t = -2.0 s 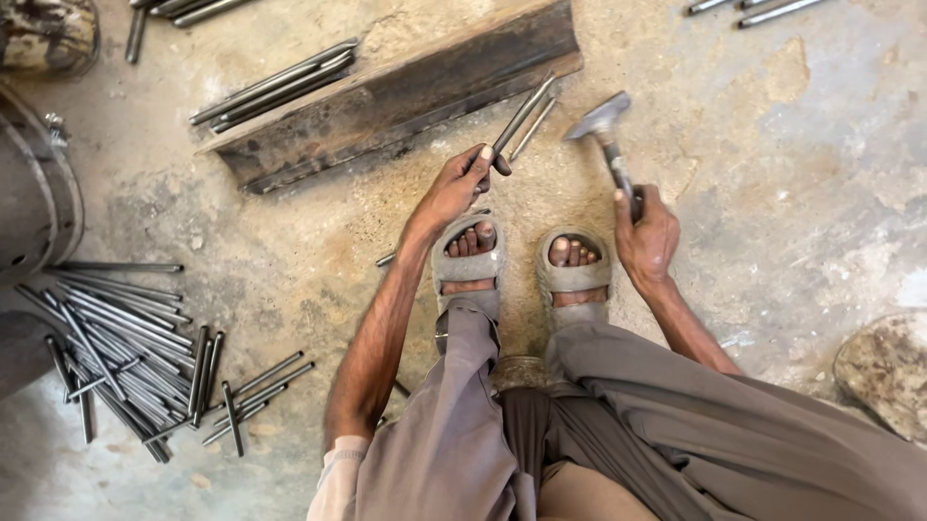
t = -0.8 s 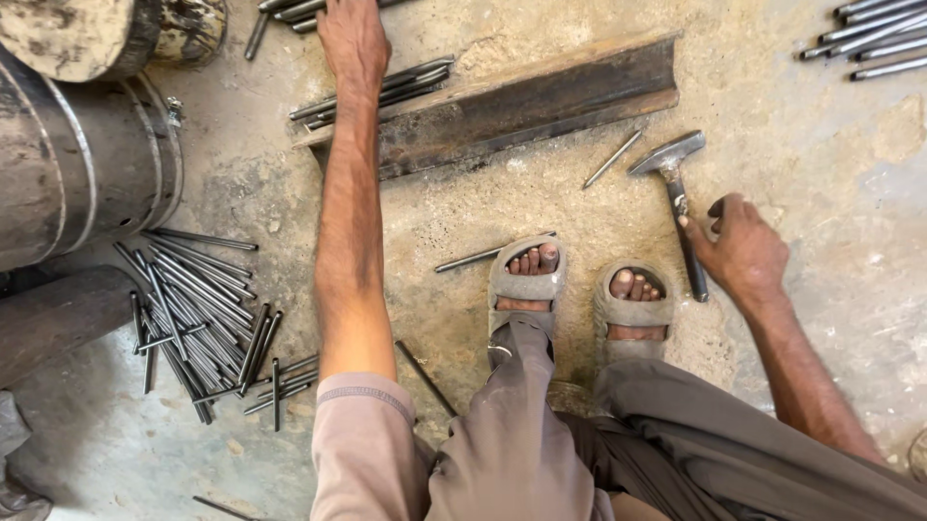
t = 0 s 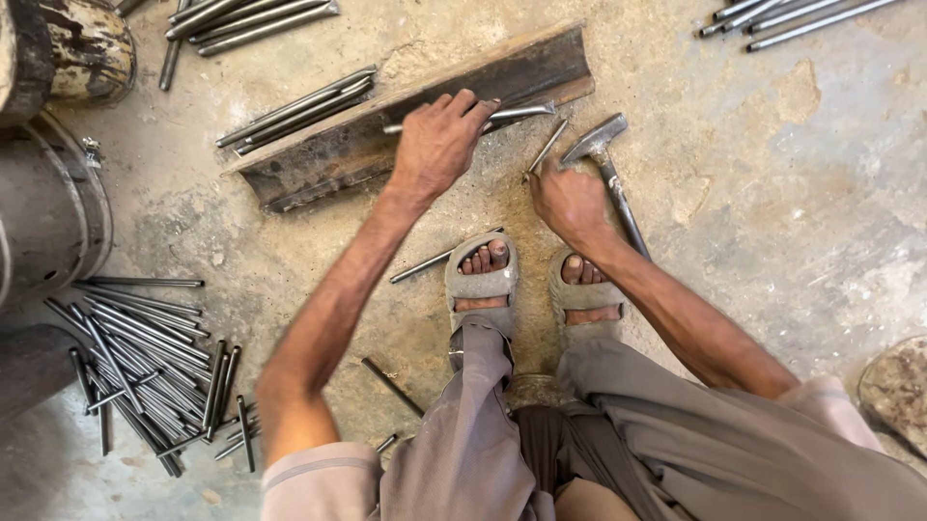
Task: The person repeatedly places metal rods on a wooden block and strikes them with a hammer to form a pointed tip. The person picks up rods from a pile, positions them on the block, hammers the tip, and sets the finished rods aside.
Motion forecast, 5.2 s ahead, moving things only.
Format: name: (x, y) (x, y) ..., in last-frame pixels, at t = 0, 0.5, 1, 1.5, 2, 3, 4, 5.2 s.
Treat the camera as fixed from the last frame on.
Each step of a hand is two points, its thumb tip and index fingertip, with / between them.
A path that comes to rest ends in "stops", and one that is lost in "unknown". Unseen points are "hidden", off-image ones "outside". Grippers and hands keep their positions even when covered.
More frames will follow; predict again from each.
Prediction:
hammer with dark handle: (611, 179) (611, 179) (611, 179) (611, 179) (609, 180) (609, 180) (710, 79) (701, 92)
thin pointed steel punch: (546, 149) (552, 144) (553, 161) (528, 169) (532, 76) (522, 81) (544, 70) (541, 64)
left hand: (481, 120)/(486, 97) (465, 114)/(482, 96) (467, 113)/(483, 94) (529, 189)/(533, 177) (523, 87)/(527, 65) (506, 97)/(518, 66) (516, 86)/(535, 55) (520, 86)/(538, 42)
right hand: (531, 180)/(553, 170) (527, 168)/(549, 171) (555, 185)/(555, 181) (541, 201)/(549, 186) (619, 238)/(640, 225) (623, 227)/(643, 211) (708, 142)/(681, 173) (668, 143)/(660, 174)

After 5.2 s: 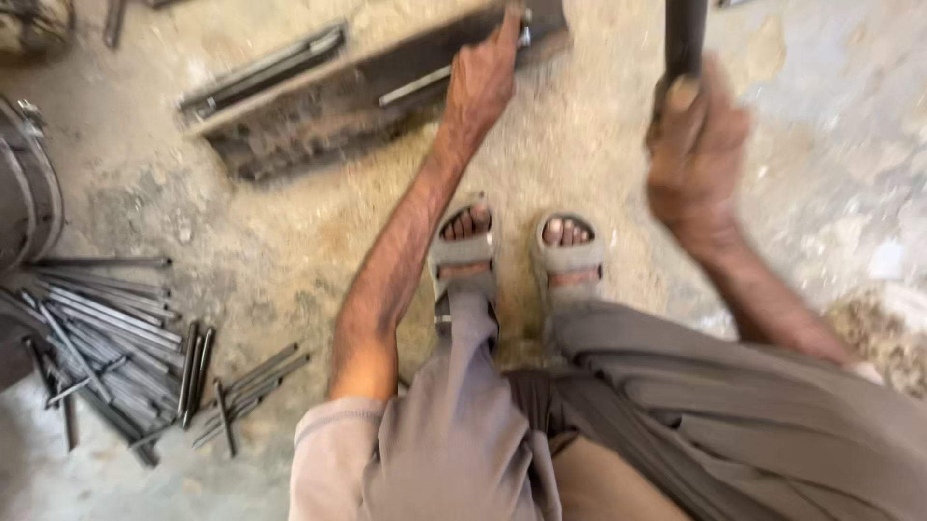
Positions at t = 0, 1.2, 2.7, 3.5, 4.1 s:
hammer with dark handle: (684, 43) (660, 113) (540, 105) (528, 113) (552, 102)
thin pointed steel punch: (523, 20) (552, 95) (556, 65) stops
steel rod with flattened tip: (453, 69) (453, 69) (454, 120) (456, 118) (467, 105)
left hand: (501, 47)/outside (544, 105)/(543, 81) (441, 142)/(436, 136) (443, 147)/(436, 138) (456, 132)/(446, 129)
right hand: (652, 95)/(643, 130) (673, 154)/(646, 189) (573, 141)/(574, 166) (561, 151)/(566, 165) (576, 138)/(579, 161)

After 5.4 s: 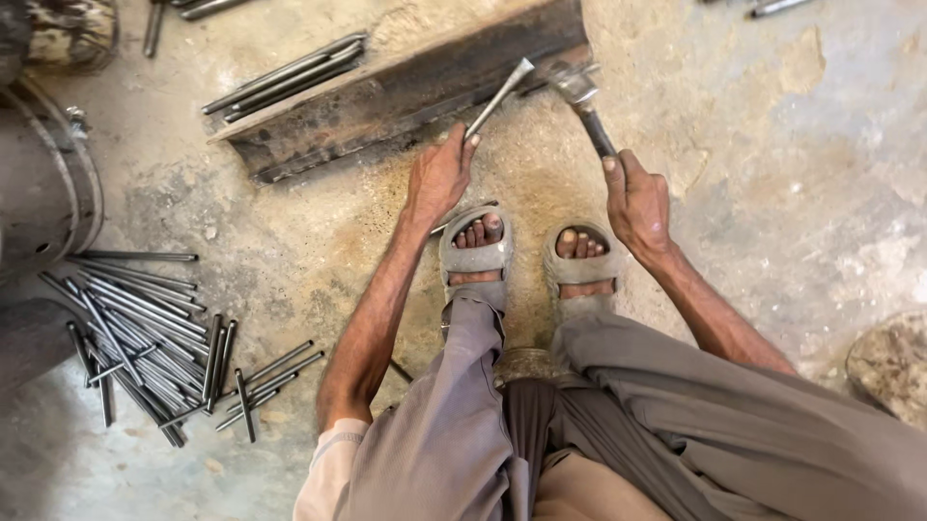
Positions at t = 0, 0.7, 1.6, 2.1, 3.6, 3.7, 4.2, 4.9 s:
hammer with dark handle: (592, 124) (633, 176) (587, 143) (568, 118) (609, 180) (609, 180) (617, 181) (604, 179)
steel rod with flattened tip: (490, 109) (564, 125) (497, 121) (498, 124) hidden hidden hidden hidden
left hand: (475, 142)/(467, 142) (531, 175)/(540, 193) (486, 146)/(477, 141) (489, 149)/(480, 143) outside outside unknown
right hand: (609, 160)/(616, 173) (547, 151)/(540, 142) (604, 167)/(592, 181) (589, 154)/(594, 167) outside (676, 78)/(687, 80) (634, 220)/(651, 207) (597, 124)/(609, 114)

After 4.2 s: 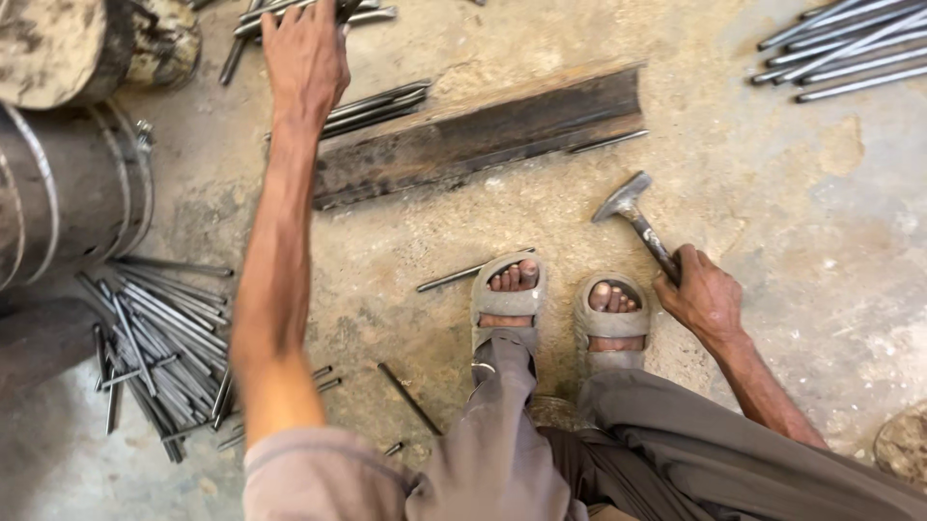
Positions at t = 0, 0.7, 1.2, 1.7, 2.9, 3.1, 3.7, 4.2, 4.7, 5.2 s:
hammer with dark handle: (649, 236) (638, 233) (638, 233) (638, 233) (628, 228) (627, 227) (626, 225) (654, 232) (707, 188) (661, 158)
thin pointed steel punch: (608, 142) (608, 142) (639, 147) (613, 152) (571, 111) (573, 109) (573, 112) (592, 118) (595, 115) (598, 108)
right hand: (663, 275)/(681, 264) (635, 180)/(646, 172) (659, 154)/(668, 149) (611, 135)/(629, 128) (635, 257)/(656, 242) (636, 256)/(658, 241) (635, 255)/(656, 241) (660, 250)/(644, 268) (717, 234)/(679, 240) (700, 194)/(686, 207)

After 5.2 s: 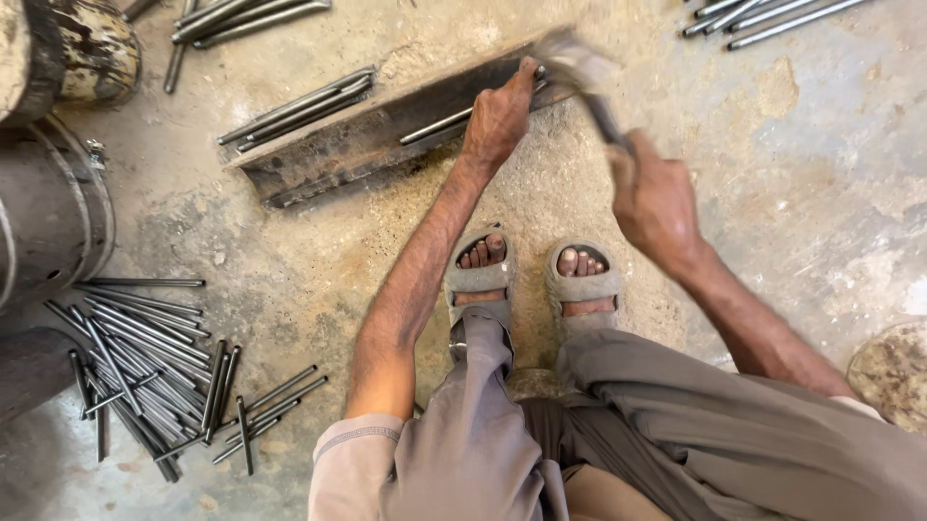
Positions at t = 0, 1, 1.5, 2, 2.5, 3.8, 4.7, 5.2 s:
hammer with dark handle: (603, 113) (655, 95) (674, 102) (627, 137) (604, 107) (588, 111) (660, 167) (604, 187)
thin pointed steel punch: (539, 72) (538, 71) (499, 66) (523, 77) (532, 76) hidden (575, 158) (540, 143)
left hand: (522, 77)/(537, 49) (520, 76)/(535, 41) (517, 68)/(507, 48) (520, 84)/(526, 67) (527, 78)/(532, 60) (529, 72)/(539, 45) (556, 151)/(556, 124) (465, 128)/(450, 100)
right hand: (641, 142)/(634, 159) (653, 115)/(644, 151) (693, 137)/(664, 181) (646, 164)/(633, 208) (635, 147)/(629, 187) (633, 136)/(628, 153) (673, 184)/(653, 220) (621, 207)/(611, 244)

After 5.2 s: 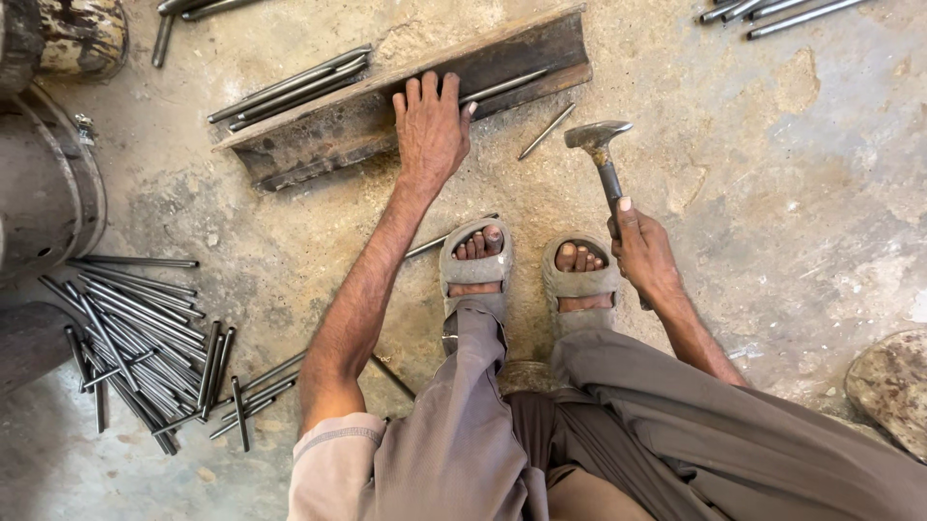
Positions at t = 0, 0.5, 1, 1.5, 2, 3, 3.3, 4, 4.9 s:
hammer with dark handle: (610, 181) (602, 174) (581, 134) (635, 154) (563, 135) (589, 132) (600, 119) (566, 136) (624, 166)
steel rod with flattened tip: (477, 97) (500, 127) (498, 128) (505, 123) (498, 131) (507, 123) (509, 121) (504, 127) (529, 124)
left hand: (468, 112)/(453, 82) (483, 147)/(476, 142) (481, 149)/(481, 148) (485, 149)/(484, 152) (483, 146)/(481, 146) (489, 143)/(485, 144) (491, 141)/(488, 142) (492, 139)/(488, 145) (502, 145)/(495, 182)
right hand: (626, 202)/(614, 239) (620, 197)/(610, 232) (595, 161)/(599, 181) (618, 172)/(607, 172) (588, 167)/(595, 181) (603, 162)/(601, 186) (618, 154)/(610, 172) (593, 167)/(599, 177) (617, 204)/(637, 208)

